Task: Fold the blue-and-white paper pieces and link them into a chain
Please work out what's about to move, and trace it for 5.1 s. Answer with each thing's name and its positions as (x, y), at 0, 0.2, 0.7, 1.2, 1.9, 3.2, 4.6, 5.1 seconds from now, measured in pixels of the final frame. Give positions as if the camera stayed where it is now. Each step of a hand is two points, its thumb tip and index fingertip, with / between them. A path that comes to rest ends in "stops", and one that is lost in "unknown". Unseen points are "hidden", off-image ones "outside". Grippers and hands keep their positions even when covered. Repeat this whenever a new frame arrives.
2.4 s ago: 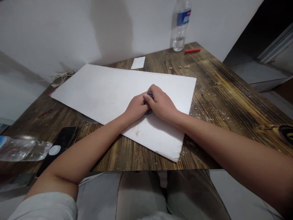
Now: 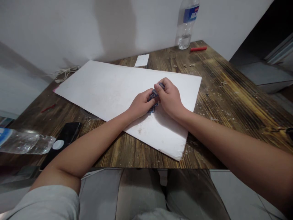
blue-and-white folded paper chain: (153, 98) (154, 99) (154, 99) (149, 98) (148, 97) (148, 96) (150, 99) (150, 98)
left hand: (158, 98)/(159, 97) (158, 98)/(158, 98) (159, 97)/(155, 99) (154, 89)/(149, 94) (151, 88)/(147, 92) (151, 88)/(147, 92) (151, 86)/(149, 96) (152, 87)/(151, 93)
right hand: (155, 84)/(159, 89) (156, 84)/(160, 88) (160, 82)/(162, 86) (154, 92)/(156, 94) (152, 92)/(156, 99) (155, 89)/(155, 97) (151, 90)/(155, 91) (152, 89)/(155, 88)

